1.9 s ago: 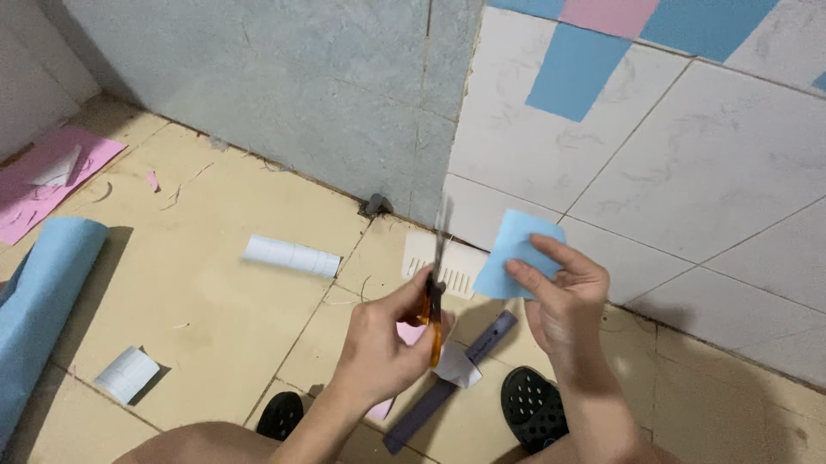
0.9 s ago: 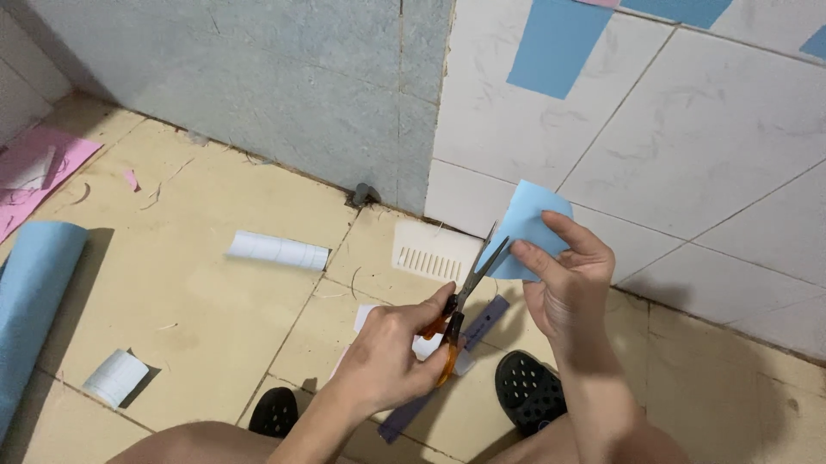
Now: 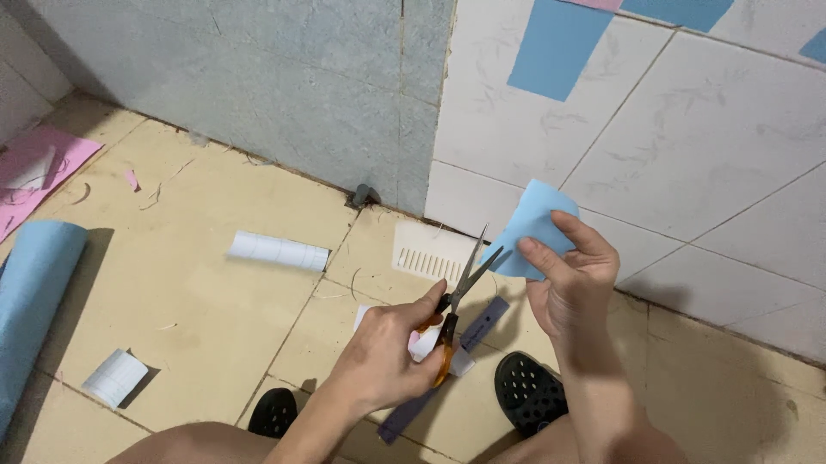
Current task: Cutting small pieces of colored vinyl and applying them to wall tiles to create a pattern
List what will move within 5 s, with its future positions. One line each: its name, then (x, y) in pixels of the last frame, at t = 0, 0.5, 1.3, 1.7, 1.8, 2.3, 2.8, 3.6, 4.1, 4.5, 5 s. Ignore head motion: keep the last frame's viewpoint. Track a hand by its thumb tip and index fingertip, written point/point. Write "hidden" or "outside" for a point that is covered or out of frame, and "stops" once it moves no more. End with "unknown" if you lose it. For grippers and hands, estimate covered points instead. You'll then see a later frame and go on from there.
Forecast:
left hand: (440, 350)/(441, 288) (439, 351)/(442, 293) (433, 344)/(443, 292) (433, 346)/(444, 292) (430, 347)/(441, 289) (427, 343)/(438, 293) (423, 342)/(436, 294) (423, 337)/(432, 288) stops
right hand: (532, 248)/(555, 218) (534, 247)/(560, 219) (534, 247)/(562, 219) (535, 249)/(561, 220) (537, 248)/(561, 220) (538, 247)/(566, 218) (535, 248)/(565, 219) (525, 249)/(546, 214) (518, 252)/(539, 216) stops

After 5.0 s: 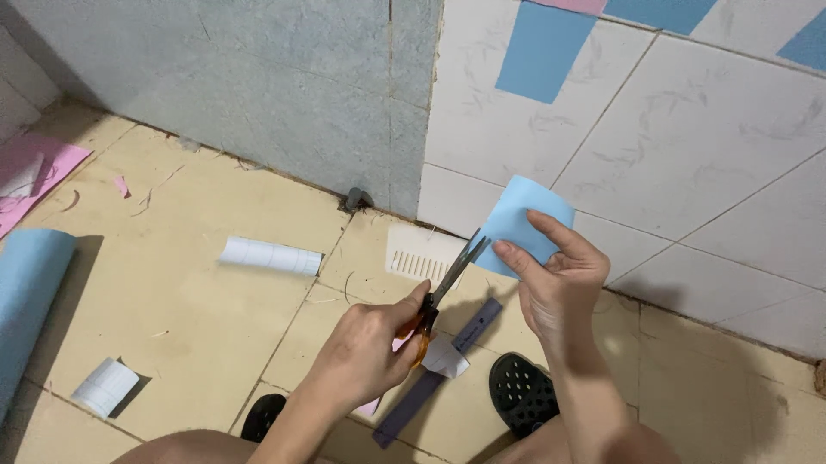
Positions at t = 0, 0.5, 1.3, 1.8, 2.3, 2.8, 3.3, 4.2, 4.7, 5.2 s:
orange-handled scissors: (434, 299) (403, 279) (429, 292) (429, 296) (430, 298) (433, 298) (433, 298) (433, 297) (431, 296) (373, 267)
small blue vinyl piece: (523, 227) (525, 227) (502, 235) (502, 236) (503, 239) (500, 243) (500, 242) (503, 242) (500, 242) (509, 239)
left hand: (413, 339)/(422, 287) (400, 321)/(394, 269) (413, 331)/(416, 274) (413, 337)/(422, 287) (417, 343)/(425, 293) (415, 345)/(421, 285) (414, 338)/(423, 284) (415, 336)/(425, 282) (414, 336)/(425, 284) (392, 302)/(380, 248)
right hand: (507, 253)/(526, 218) (513, 253)/(533, 219) (491, 266)/(507, 230) (490, 267)/(508, 232) (491, 271)/(510, 240) (499, 268)/(520, 239) (498, 266)/(522, 233) (498, 264)/(523, 232) (497, 262)/(517, 232) (505, 255)/(528, 222)

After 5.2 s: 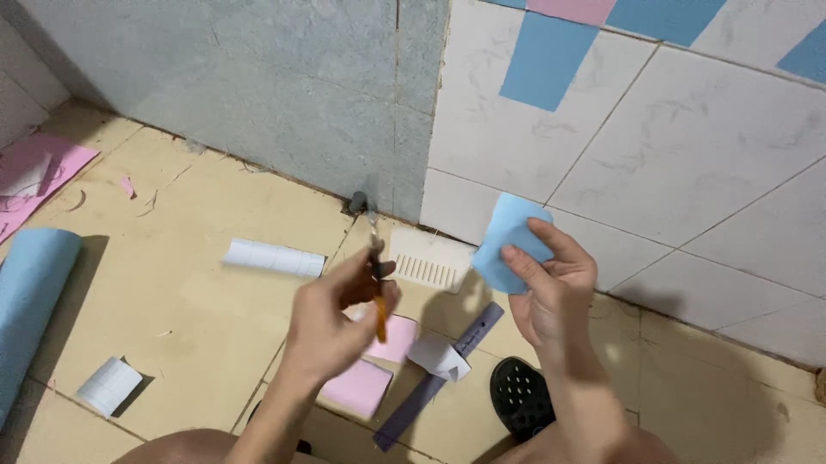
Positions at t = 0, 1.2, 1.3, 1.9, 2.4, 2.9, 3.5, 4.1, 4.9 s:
orange-handled scissors: (377, 268) (366, 289) (383, 329) (397, 300) (449, 318) (445, 316) (439, 316) (387, 284) (281, 448)
small blue vinyl piece: (512, 242) (486, 279) (486, 281) (522, 228) (504, 266) (494, 276) (488, 277) (480, 273) (448, 256)
left hand: (395, 304)/(384, 249) (437, 331)/(413, 294) (454, 342)/(424, 311) (455, 332)/(423, 308) (456, 360)/(455, 324) (447, 356)/(449, 299) (457, 341)/(444, 285) (429, 307)/(415, 281) (419, 305)/(409, 283)
right hand: (508, 258)/(531, 225) (485, 301)/(491, 232) (486, 301)/(493, 232) (526, 254)/(556, 192) (506, 275)/(529, 216) (492, 281)/(515, 220) (486, 279)/(505, 221) (470, 271)/(498, 212) (465, 259)/(495, 200)

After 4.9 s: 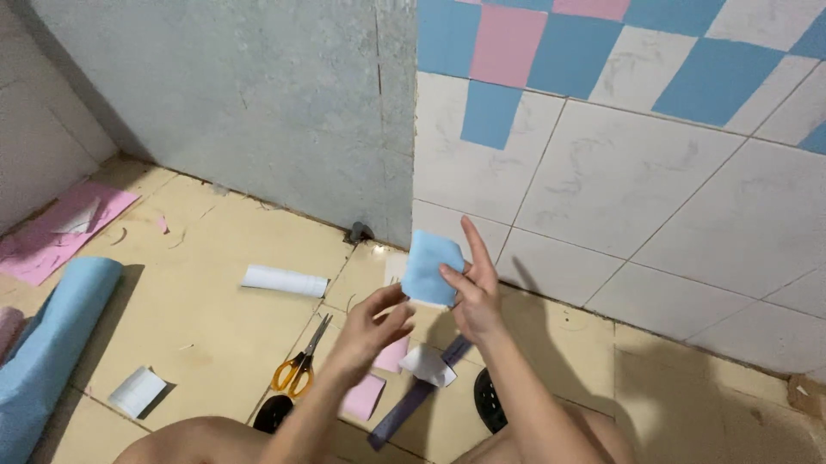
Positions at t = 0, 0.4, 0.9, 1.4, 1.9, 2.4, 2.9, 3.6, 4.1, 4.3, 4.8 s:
orange-handled scissors: (303, 358) (303, 358) (303, 358) (326, 338) (342, 348) (359, 351) (359, 344) stops
small blue vinyl piece: (432, 268) (414, 278) (415, 325) (434, 312) (457, 323) (447, 313) stops
left hand: (408, 307)/(402, 293) (397, 302)/(389, 301) (388, 320)/(379, 310) (324, 378)/(317, 361) (331, 371)/(331, 346) (338, 397)/(368, 357) (339, 387)/(364, 361) (335, 387)/(362, 355) (339, 384)/(370, 356) (338, 387)/(369, 358) (337, 382)/(366, 351)
right hand: (444, 269)/(471, 224) (495, 247)/(523, 218) (415, 300)/(424, 287) (431, 312)/(435, 278) (443, 321)/(446, 265) (443, 319)/(446, 261) (439, 323)/(441, 267) (440, 321)/(442, 267) (439, 324)/(438, 269) (438, 322)/(439, 268) (442, 321)/(448, 264)

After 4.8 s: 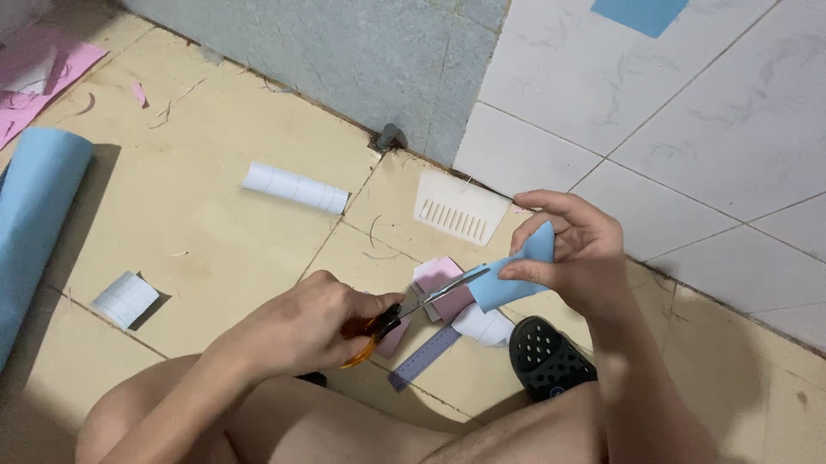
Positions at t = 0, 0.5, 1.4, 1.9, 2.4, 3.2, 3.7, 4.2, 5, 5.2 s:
orange-handled scissors: (401, 311) (398, 308) (398, 306) (390, 297) (417, 316) (411, 312) stops
small blue vinyl piece: (512, 269) (511, 270) (503, 277) (509, 272) (502, 276) (504, 294) stops
left hand: (363, 343)/(400, 304) (363, 336)/(396, 301) (362, 332)/(392, 303) (354, 338)/(382, 280) (379, 344)/(419, 273) (365, 343)/(406, 283) (368, 338)/(408, 297) (369, 336)/(407, 298) (372, 338)/(403, 303) (380, 337)/(405, 302)
right hand: (504, 276)/(521, 200) (501, 276)/(517, 199) (483, 276)/(498, 200) (492, 267)/(515, 194) (498, 272)/(502, 214) (497, 302)/(508, 226) (497, 300)/(508, 220) (497, 297)/(509, 215) (497, 296)/(512, 212) (496, 294)/(515, 210)

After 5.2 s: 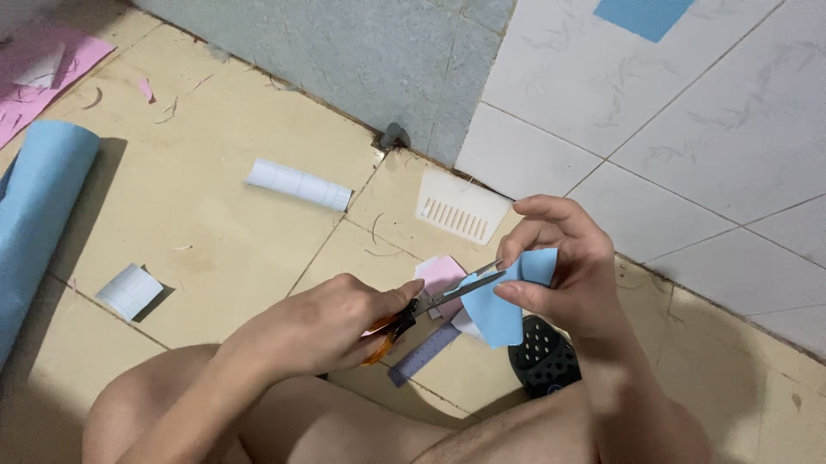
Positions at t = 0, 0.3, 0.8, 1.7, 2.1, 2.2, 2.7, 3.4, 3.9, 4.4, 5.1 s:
orange-handled scissors: (417, 309) (416, 310) (417, 310) (377, 350) (377, 350) (377, 350) (377, 350) (377, 350) hidden hidden hidden
small blue vinyl piece: (506, 293) (504, 292) (501, 292) (519, 259) (566, 248) (579, 245) (569, 255) (672, 185) (651, 190) (666, 177) outside
left hand: (384, 332)/(409, 299) (377, 334)/(403, 311) (381, 331)/(410, 314) (483, 269)/(490, 248) (522, 239)/(520, 230) (516, 234)/(522, 224) (541, 250)/(542, 215) (688, 174)/(670, 180) (661, 198)/(634, 190) (651, 175)/(637, 169) outside/(812, 42)
right hand: (500, 292)/(519, 208) (501, 288)/(521, 203) (496, 282)/(520, 199) (540, 253)/(555, 178) (599, 236)/(617, 155) (615, 228)/(650, 142) (576, 251)/(578, 229) (693, 190)/(692, 168) (688, 204)/(693, 166) (721, 204)/(738, 139) outside

